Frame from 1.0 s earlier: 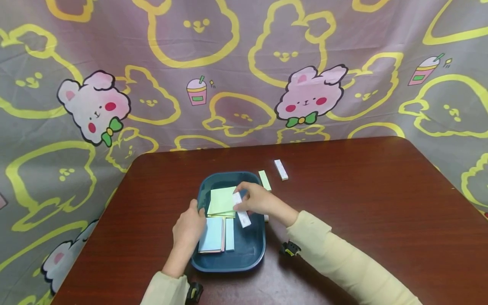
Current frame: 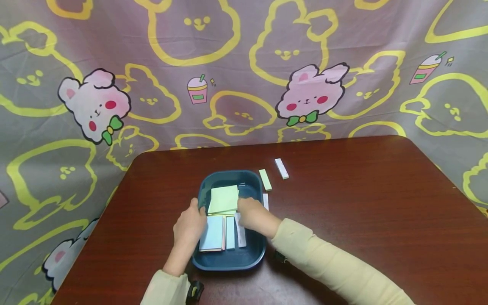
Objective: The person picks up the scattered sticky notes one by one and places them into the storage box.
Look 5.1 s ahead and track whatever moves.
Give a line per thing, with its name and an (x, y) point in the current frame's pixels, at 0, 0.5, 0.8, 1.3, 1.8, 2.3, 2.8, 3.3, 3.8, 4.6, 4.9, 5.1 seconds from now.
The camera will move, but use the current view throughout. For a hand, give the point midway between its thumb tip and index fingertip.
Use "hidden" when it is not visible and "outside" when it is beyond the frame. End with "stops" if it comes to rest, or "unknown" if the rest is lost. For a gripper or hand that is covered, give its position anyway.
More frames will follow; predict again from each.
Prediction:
right hand: (240, 219) (238, 222) (239, 222) (238, 222) (237, 224) (238, 223) (236, 222) (246, 183) (277, 166) (283, 175) stops

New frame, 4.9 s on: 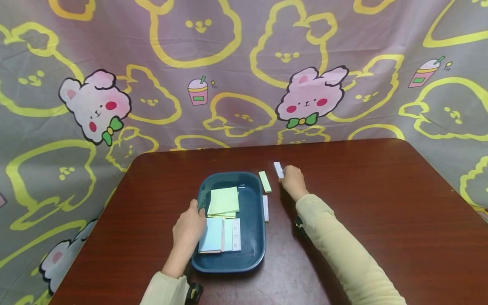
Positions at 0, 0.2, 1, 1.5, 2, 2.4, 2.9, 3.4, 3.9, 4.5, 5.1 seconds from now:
white patterned narrow sticky note pad: (280, 172) (278, 172) (278, 173) (278, 171) (274, 163) (267, 167) (252, 169) (244, 199) (246, 230) stops
right hand: (282, 179) (283, 180) (283, 183) (283, 179) (279, 169) (274, 164) (261, 164) (245, 189) (242, 217) (245, 222) (244, 224)

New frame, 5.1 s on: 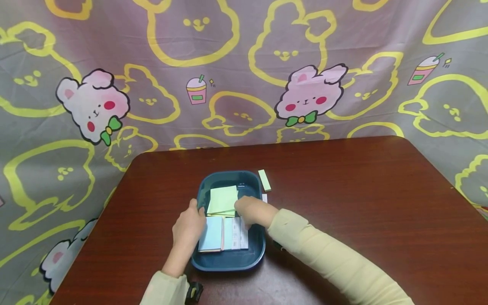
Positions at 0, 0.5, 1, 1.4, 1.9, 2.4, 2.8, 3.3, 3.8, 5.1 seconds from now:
green narrow sticky note pad: (265, 180) (265, 180) (265, 180) (265, 180) (265, 180) (265, 180) (264, 180) (264, 180) (265, 180) (275, 175)
right hand: (243, 223) (244, 223) (243, 223) (241, 212) (257, 170) (269, 175) (264, 181) (268, 185) (266, 186) (273, 169)

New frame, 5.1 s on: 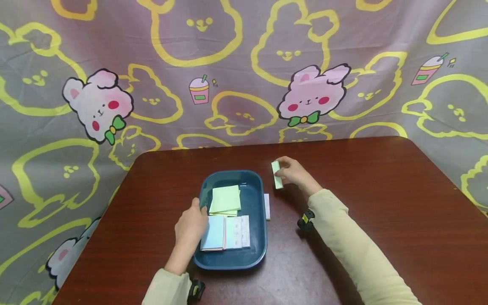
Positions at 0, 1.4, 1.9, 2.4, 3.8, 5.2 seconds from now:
green narrow sticky note pad: (277, 175) (249, 225) (253, 230) stops
right hand: (275, 169) (242, 217) (247, 219) (245, 213) (244, 213) (269, 194)

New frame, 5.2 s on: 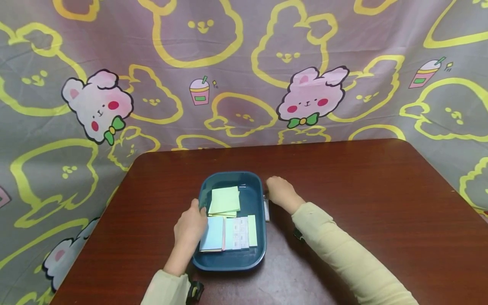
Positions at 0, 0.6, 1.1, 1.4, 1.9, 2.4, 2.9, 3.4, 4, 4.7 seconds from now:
pale pink narrow sticky note pad: (266, 208) (267, 209) (267, 210) (267, 207) (268, 177) (245, 193) (231, 229) (229, 230) (228, 231) hidden
right hand: (268, 195) (268, 203) (265, 200) (265, 196) (269, 168) (244, 184) (230, 219) stops

